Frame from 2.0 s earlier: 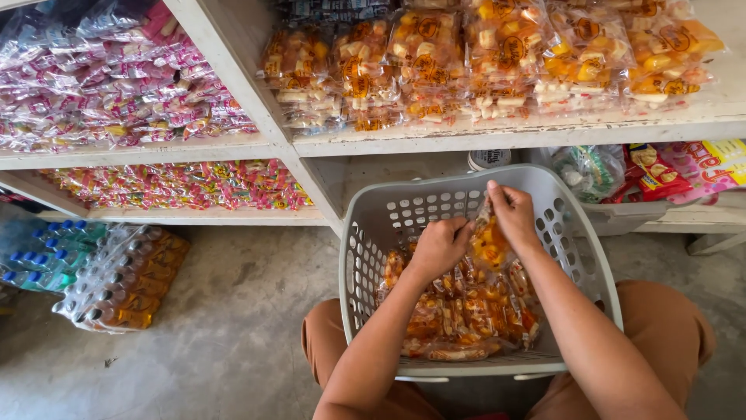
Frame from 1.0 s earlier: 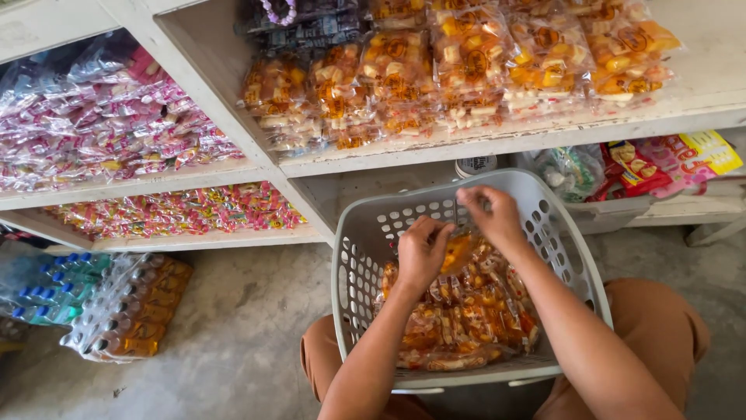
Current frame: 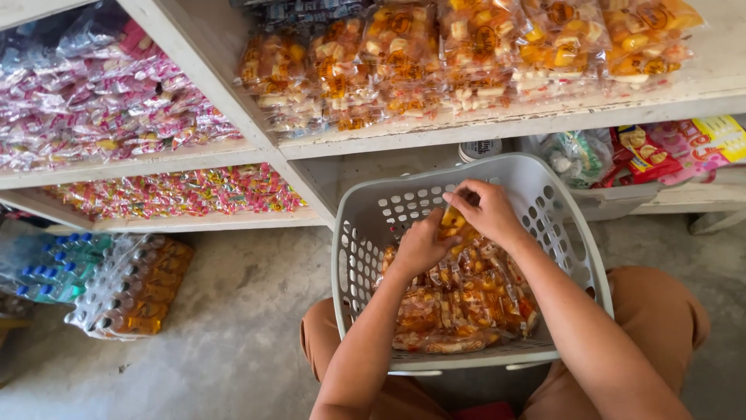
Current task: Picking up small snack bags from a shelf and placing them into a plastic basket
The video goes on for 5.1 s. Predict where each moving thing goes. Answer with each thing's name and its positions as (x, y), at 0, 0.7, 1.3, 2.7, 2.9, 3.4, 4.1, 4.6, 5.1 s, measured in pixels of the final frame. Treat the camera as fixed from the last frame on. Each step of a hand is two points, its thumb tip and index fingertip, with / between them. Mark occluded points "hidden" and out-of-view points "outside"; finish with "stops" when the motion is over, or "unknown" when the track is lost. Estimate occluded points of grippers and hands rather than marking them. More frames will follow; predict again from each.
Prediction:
clear bag of orange snacks: (455, 226) (470, 231) (481, 207) (428, 227) (415, 254) (394, 81) outside outside outside
left hand: (461, 242)/(445, 228) (456, 218)/(449, 225) (431, 202)/(419, 192) (438, 234)/(403, 197) (423, 259)/(400, 215) (379, 102)/(350, 61) outside outside outside
right hand: (449, 197)/(455, 202) (475, 171)/(476, 192) (503, 159)/(500, 176) (444, 203)/(444, 214) (434, 208)/(443, 231) (416, 231)/(424, 233) (427, 235)/(430, 232) (433, 228)/(441, 222) (435, 227)/(437, 220)

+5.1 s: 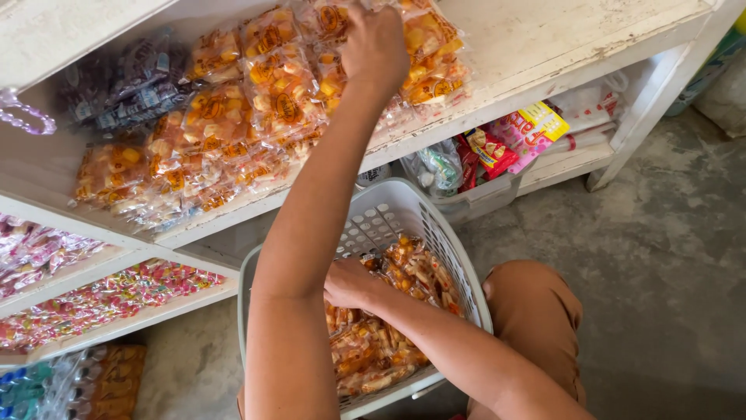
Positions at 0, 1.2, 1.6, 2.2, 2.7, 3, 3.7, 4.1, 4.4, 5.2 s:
clear bag of orange snacks: (414, 14) (390, 11) stops
clear bag of orange snacks: hidden hidden hidden hidden (327, 312) (317, 293) (310, 260) (311, 290) (305, 299) (312, 296)
left hand: (384, 46)/(385, 33) (382, 193)/(379, 181) (341, 330)/(316, 310) (332, 325)/(326, 317) (334, 333)/(324, 313) (311, 261)/(313, 257) (310, 259)/(297, 248) (285, 262)/(292, 260) (281, 264)/(287, 264) (289, 273)/(287, 275)
right hand: (322, 284)/(323, 277) (331, 300)/(337, 286) (349, 306)/(356, 295) (351, 301)/(357, 290) (306, 309)/(327, 281) (290, 263)/(305, 264) (308, 240)/(319, 241) (288, 269)/(295, 256) (294, 280)/(297, 263) (303, 267)/(310, 266)

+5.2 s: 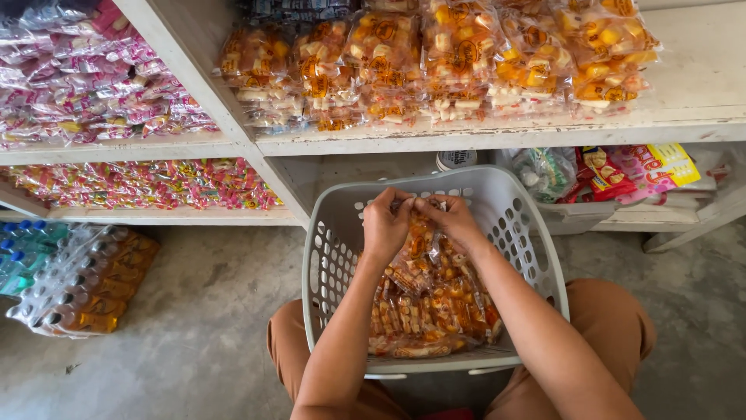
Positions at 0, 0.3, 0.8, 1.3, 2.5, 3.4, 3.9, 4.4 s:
clear bag of orange snacks: (420, 233) (430, 227) (444, 232) (447, 231) (468, 210) (459, 183) (464, 184) (466, 186)
left hand: (412, 203)/(411, 203) (419, 204)/(416, 205) (437, 214)/(425, 238) (454, 225)/(443, 252) (463, 246)/(454, 228) (435, 206)/(424, 209) (425, 203)/(430, 200) (425, 207)/(429, 205)
right hand: (417, 205)/(420, 208) (427, 197)/(431, 199) (435, 186)/(434, 203) (444, 180)/(445, 208) (504, 166)/(481, 182) (448, 182)/(450, 184) (457, 177)/(453, 178) (458, 180)/(462, 182)

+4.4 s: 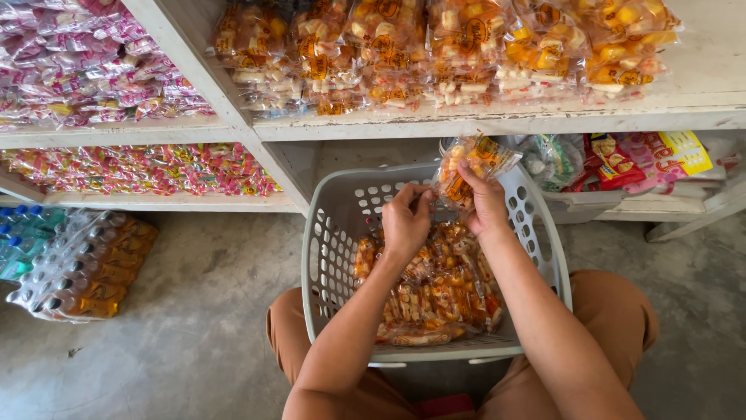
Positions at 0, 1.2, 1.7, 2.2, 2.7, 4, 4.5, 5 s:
clear bag of orange snacks: (471, 170) (464, 170) (471, 168) (431, 189) (423, 194) (390, 175) (390, 174) (384, 174)
left hand: (428, 193)/(432, 191) (437, 194)/(442, 197) (441, 203)/(434, 209) (407, 177)/(425, 194) (428, 189)/(423, 206) (397, 172)/(392, 178) (400, 169)/(394, 178) (389, 166)/(387, 179)
right hand: (463, 164)/(466, 166) (457, 164)/(450, 171) (464, 161)/(469, 163) (438, 180)/(435, 202) (427, 189)/(439, 208) (416, 206)/(415, 197) (417, 199)/(416, 196) (418, 190)/(424, 184)

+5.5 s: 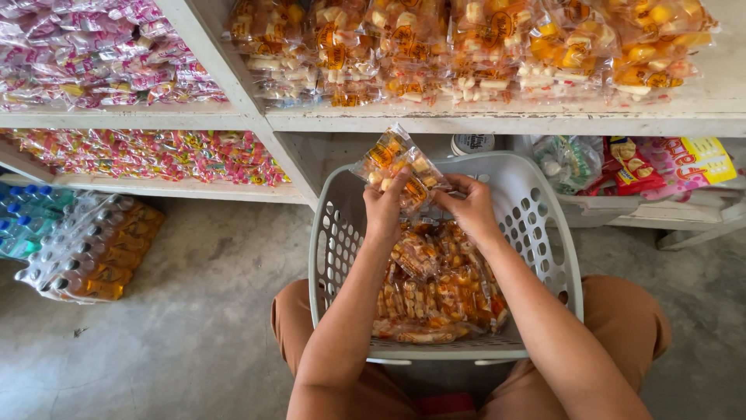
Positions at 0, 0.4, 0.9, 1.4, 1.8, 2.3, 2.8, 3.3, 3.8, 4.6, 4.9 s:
clear bag of orange snacks: (401, 170) (394, 175) (395, 173) (390, 176) (408, 178) (415, 178) (427, 179) (421, 179) (409, 180) (388, 173) (372, 174)
left hand: (408, 165)/(403, 175) (384, 164)/(383, 179) (392, 162)/(391, 171) (380, 166)/(380, 175) (406, 170)/(401, 181) (409, 169)/(402, 183) (438, 187)/(428, 187) (428, 185)/(417, 186) (411, 175)/(400, 180) (383, 165)/(376, 174) (361, 164)/(362, 174)
right hand: (433, 193)/(443, 179) (434, 187)/(438, 183) (427, 193)/(429, 215) (426, 200)/(425, 216) (442, 176)/(446, 176) (457, 171)/(465, 193) (438, 178)/(446, 196) (433, 185)/(441, 197) (435, 190)/(439, 215) (428, 188)/(429, 207) (428, 188)/(428, 206)

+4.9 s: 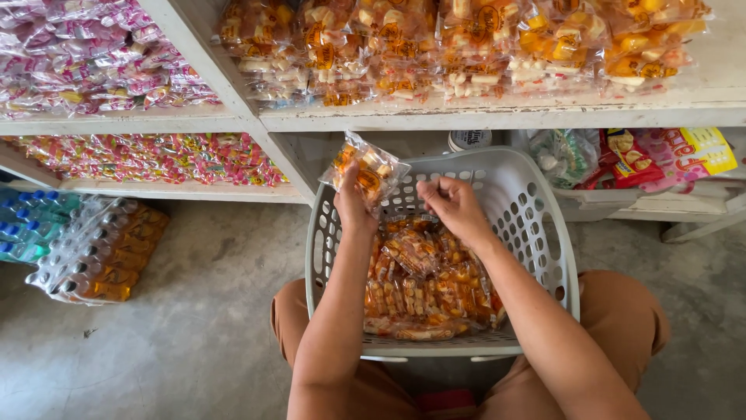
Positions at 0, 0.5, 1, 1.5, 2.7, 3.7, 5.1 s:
clear bag of orange snacks: (365, 170) (388, 171) (401, 163) (402, 160) (467, 148) (458, 187) (583, 10)
left hand: (353, 161)/(356, 171) (378, 162)/(377, 172) (410, 170)/(402, 175) (437, 191)/(425, 186) (461, 181)/(436, 154) (469, 185)/(454, 195) (526, 15)/outside
right hand: (419, 183)/(420, 202) (413, 191)/(413, 213) (430, 176)/(426, 195) (439, 176)/(437, 197) (455, 162)/(452, 159) (457, 168)/(460, 172) (447, 169)/(436, 171)

